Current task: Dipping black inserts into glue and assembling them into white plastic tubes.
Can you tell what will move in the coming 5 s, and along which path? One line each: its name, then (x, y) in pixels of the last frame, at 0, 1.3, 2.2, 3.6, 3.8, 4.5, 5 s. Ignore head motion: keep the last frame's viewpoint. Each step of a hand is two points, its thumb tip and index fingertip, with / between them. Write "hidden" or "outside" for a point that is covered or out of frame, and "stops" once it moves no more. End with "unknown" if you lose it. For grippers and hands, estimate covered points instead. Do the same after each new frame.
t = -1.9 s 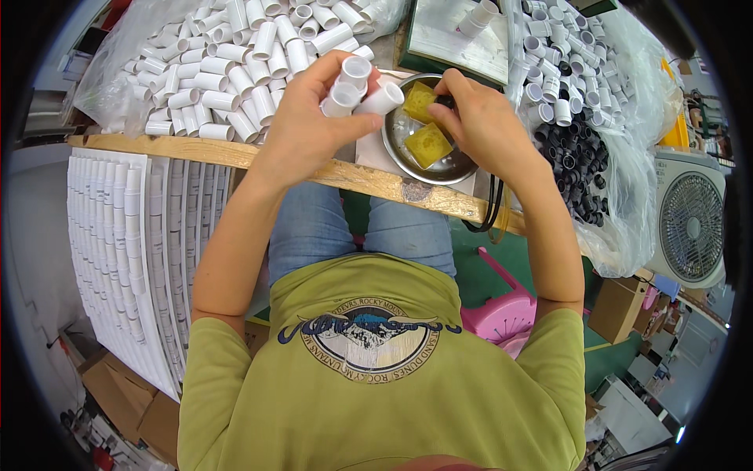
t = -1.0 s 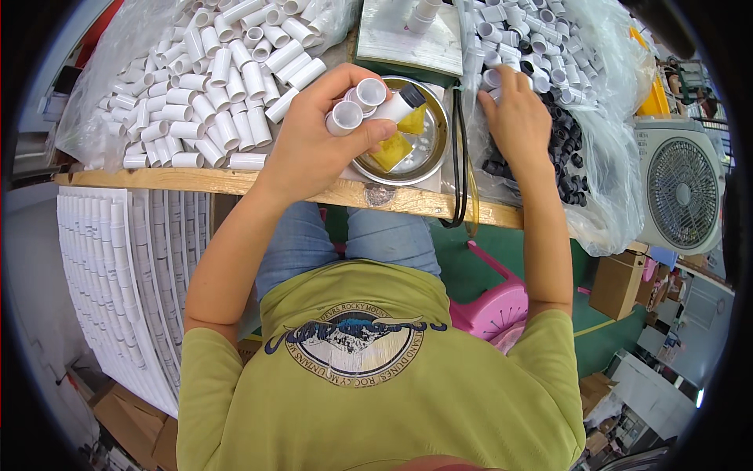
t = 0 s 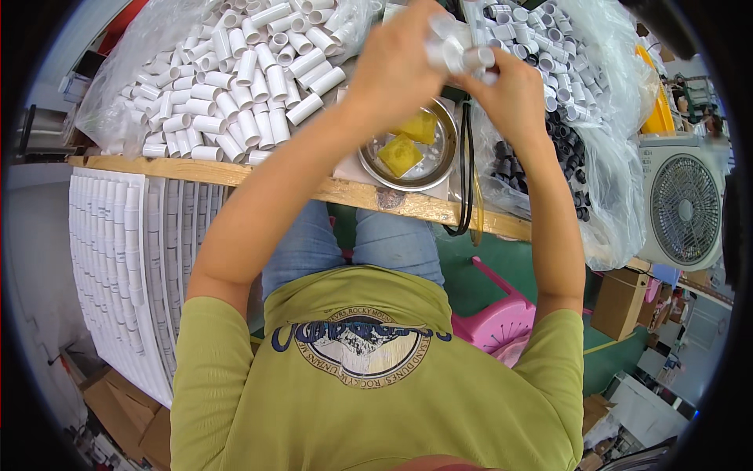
bunch of white plastic tubes: (445, 47) (358, 209) (105, 336) hidden hidden hidden hidden
white plastic tube: (475, 60) (435, 32) stops
white plastic tube: hidden hidden hidden (293, 137) (300, 131) (392, 187) (401, 135)
black insert: hidden hidden hidden (411, 148) (407, 150) (457, 233) hidden
left hand: (447, 66)/(453, 32) (376, 236)/(372, 216) (113, 335)/(99, 329) (301, 147)/(299, 120) (319, 143)/(313, 119) (391, 198)/(397, 176) (410, 158)/(408, 127)
right hand: (452, 76)/(472, 66) (423, 225)/(424, 205) (526, 153)/(529, 142) (419, 156)/(415, 139) (410, 158)/(408, 142) (398, 221)/(370, 153) (395, 191)/(409, 91)

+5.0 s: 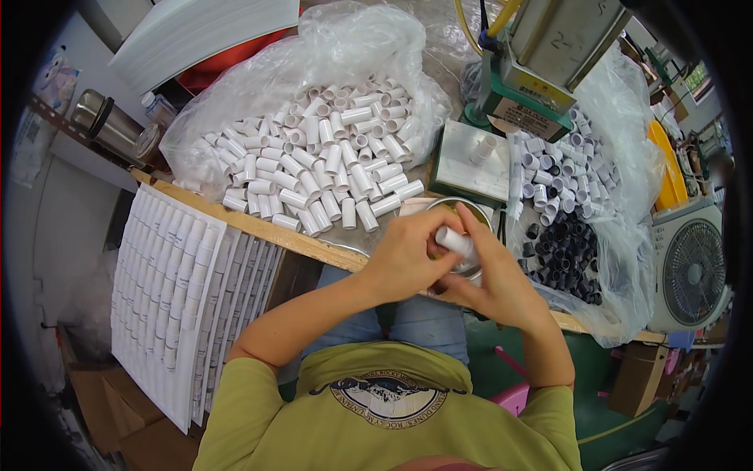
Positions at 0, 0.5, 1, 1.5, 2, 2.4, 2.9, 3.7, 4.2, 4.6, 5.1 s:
white plastic tube: (484, 148) (485, 152) (439, 264) (397, 301) (353, 191) (357, 197) (361, 204) (410, 278) (406, 254) (410, 230) (437, 229)
white plastic tube: (455, 243) (500, 157) (483, 149) stops
white plastic tube: hidden hidden hidden hidden hidden (410, 184) (398, 195) (437, 253) (437, 245) (439, 228) (467, 230)
black insert: hidden hidden hidden hidden hidden hidden (532, 207) (454, 256) (457, 244) (458, 226) (486, 231)
short white sleeve: hidden hidden hidden hidden hidden hidden hidden hidden hidden (527, 206) (505, 233)
left hand: (457, 258)/(457, 234) (478, 158)/(486, 136) (426, 289)/(431, 281) (396, 310)/(404, 308) (368, 199)/(366, 187) (401, 191)/(395, 181) (397, 212)/(402, 191) (429, 263)/(440, 238) (435, 263)/(444, 234) (442, 244)/(450, 219) (462, 238)/(467, 218)
right hand: (443, 282)/(462, 207) (497, 175)/(506, 162) (446, 275)/(440, 248) (418, 301)/(411, 281) (521, 242)/(521, 231) (551, 239)/(552, 232) (528, 218)/(532, 206) (459, 254)/(460, 248) (511, 219)/(512, 187) (522, 216)/(531, 191) (489, 248)/(497, 215)

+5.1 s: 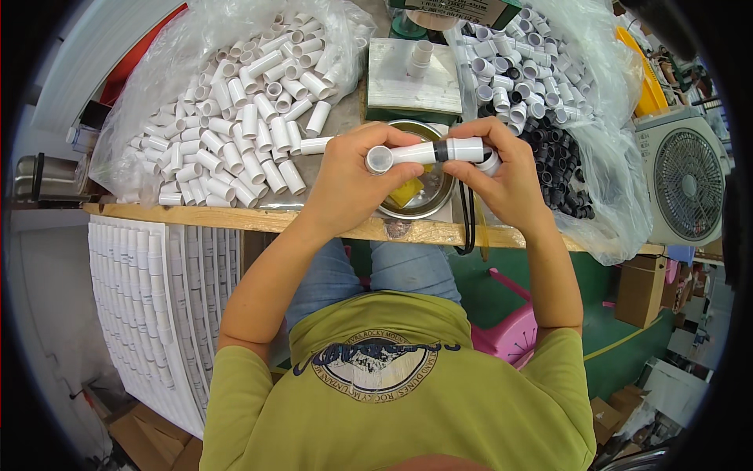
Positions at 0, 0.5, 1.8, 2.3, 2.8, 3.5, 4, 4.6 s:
white plastic tube: (379, 160) (394, 106) (322, 146) (328, 176) (286, 157) (350, 186) (299, 181) (352, 219)
white plastic tube: (419, 59) (419, 59) (342, 128) (330, 158) (291, 134) (360, 155) (304, 155) (362, 199)
white plastic tube: (414, 154) (452, 119) (422, 60) stops
white plastic tube: hidden hidden hidden hidden (318, 147) (386, 171) (330, 161) (373, 182)
black insert: hidden hidden hidden hidden (515, 109) (421, 155) (403, 181) (398, 175)
short white sleeve: (466, 150) (474, 127) hidden hidden hidden hidden hidden hidden
short white sleeve: hidden hidden hidden hidden hidden (460, 172) (453, 180) (444, 190)
left hand: (414, 165)/(415, 140) (435, 130)/(442, 108) (344, 151)/(342, 127) (317, 178)/(316, 155) (326, 154)/(316, 133) (384, 172)/(394, 152) (336, 170)/(333, 147) (363, 198)/(364, 179)
right hand: (451, 170)/(452, 130) (459, 143)/(458, 112) (512, 165)/(523, 130) (482, 121)/(492, 112) (504, 125)/(522, 107) (422, 166)/(427, 142) (415, 195)/(408, 184) (402, 196)/(402, 173)

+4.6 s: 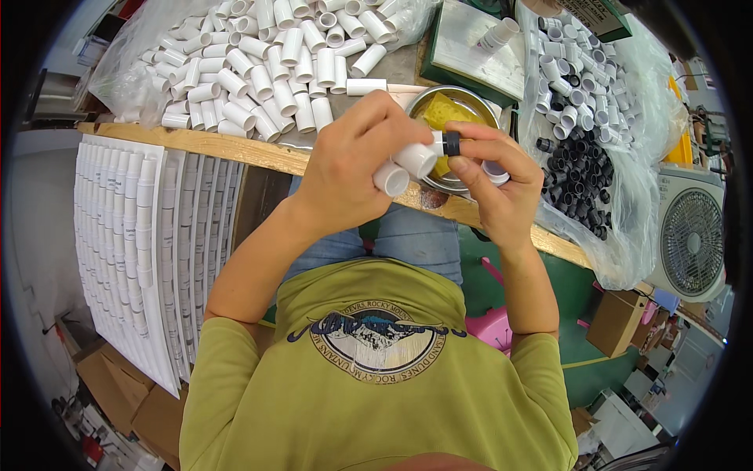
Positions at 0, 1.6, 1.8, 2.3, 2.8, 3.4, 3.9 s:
white plastic tube: (392, 179) (413, 173) (376, 211) (366, 260) (116, 346) hidden hidden
white plastic tube: (415, 159) (429, 145) (411, 184) (378, 238) (109, 329) hidden hidden
white plastic tube: (498, 35) (454, 182) (421, 234) (411, 249) (106, 314) (95, 307) hidden
white plastic tube: (433, 144) (489, 31) stops
left hand: (407, 158)/(418, 138) (446, 197)/(443, 168) (430, 229)/(423, 200) (391, 274)/(387, 257) (121, 325)/(106, 314) (99, 306)/(88, 304) (84, 325)/(74, 312)
right hand: (450, 167)/(458, 143) (463, 188)/(465, 171) (454, 231)/(459, 216) (423, 252)/(418, 221) (556, 144)/(558, 126) (549, 134)/(553, 120) (577, 130)/(585, 116)

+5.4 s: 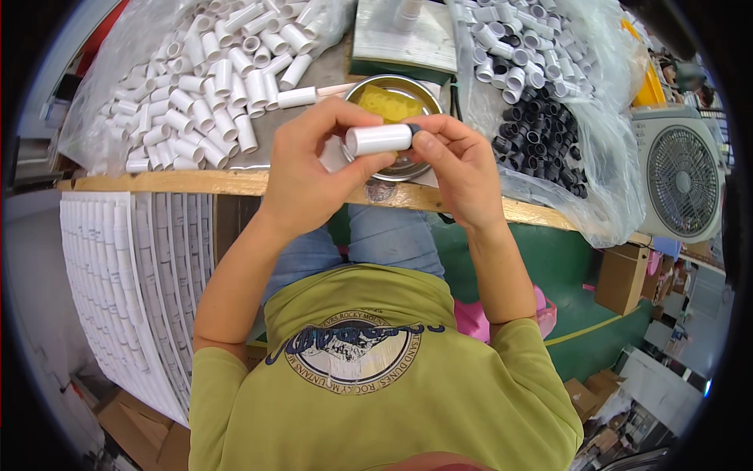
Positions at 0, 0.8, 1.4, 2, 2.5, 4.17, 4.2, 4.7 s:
white plastic tube: (407, 12) (407, 12) (407, 12) (387, 41) (398, 201) (349, 166) (348, 166) (322, 111)
white plastic tube: (378, 140) (374, 108) (412, 104) (409, 10) stops
black insert: (414, 135) (410, 110) hidden hidden hidden hidden hidden hidden
short white sleeve: hidden hidden (451, 108) outside hidden hidden hidden hidden
left hand: (383, 159)/(374, 127) (383, 129)/(379, 103) (420, 116)/(418, 97) (380, 59)/(381, 54) (380, 218)/(387, 191) (368, 142)/(372, 106) (366, 144)/(372, 107) (375, 125)/(382, 103)
right hand: (419, 138)/(406, 122) (506, 86)/(514, 77) (443, 121)/(438, 88) (421, 62)/(423, 39) (411, 189)/(409, 163) (405, 126)/(402, 116) (407, 131)/(404, 118) (465, 106)/(461, 74)

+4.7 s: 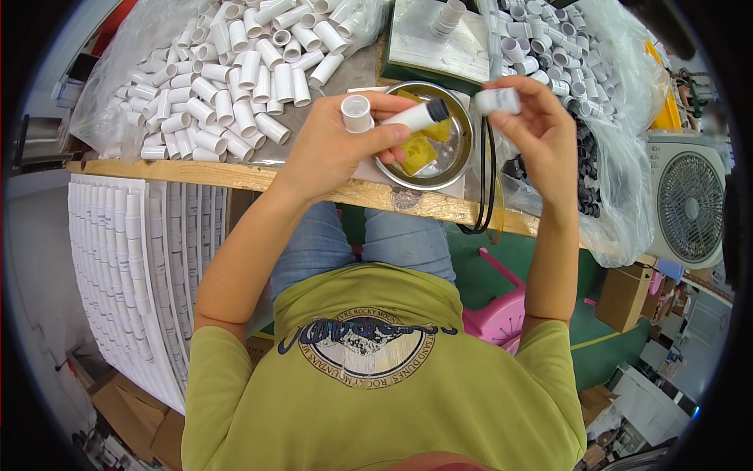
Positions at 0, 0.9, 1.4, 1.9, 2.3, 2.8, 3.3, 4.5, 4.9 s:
white plastic tube: (356, 114) (426, 71) (380, 70) (371, 104) (346, 103) (312, 104) (365, 123) (428, 4) (376, 129)
white plastic tube: (448, 18) (448, 18) (430, 108) (394, 88) (366, 85) (330, 82) (378, 106) (442, 2) (401, 120)
white plastic tube: (407, 120) (466, 87) (448, 22) (448, 22) (448, 22) (448, 22) (448, 22) hidden (429, 157)
white plastic tube: hidden hidden hidden hidden hidden (371, 93) (411, 107) (459, 21) (446, 24)
black insert: hidden hidden hidden hidden (485, 109) (448, 123) (439, 129) hidden hidden
short white sleeve: (498, 101) (485, 92) hidden hidden hidden hidden hidden hidden hidden
left hand: (408, 133)/(415, 111) (460, 96)/(462, 70) (416, 108)/(436, 72) (377, 114)/(376, 69) (337, 77)/(340, 54) (376, 101)/(363, 73) (407, 110)/(397, 92) (431, 16)/outside (408, 171)/(417, 129)
right hand: (495, 121)/(494, 89) (480, 100)/(494, 74) (449, 103)/(446, 82) (503, 111)/(504, 101) (491, 126)/(496, 117) (453, 143)/(450, 128) (484, 132)/(502, 113) (449, 47)/(466, 41) (441, 147)/(437, 122)

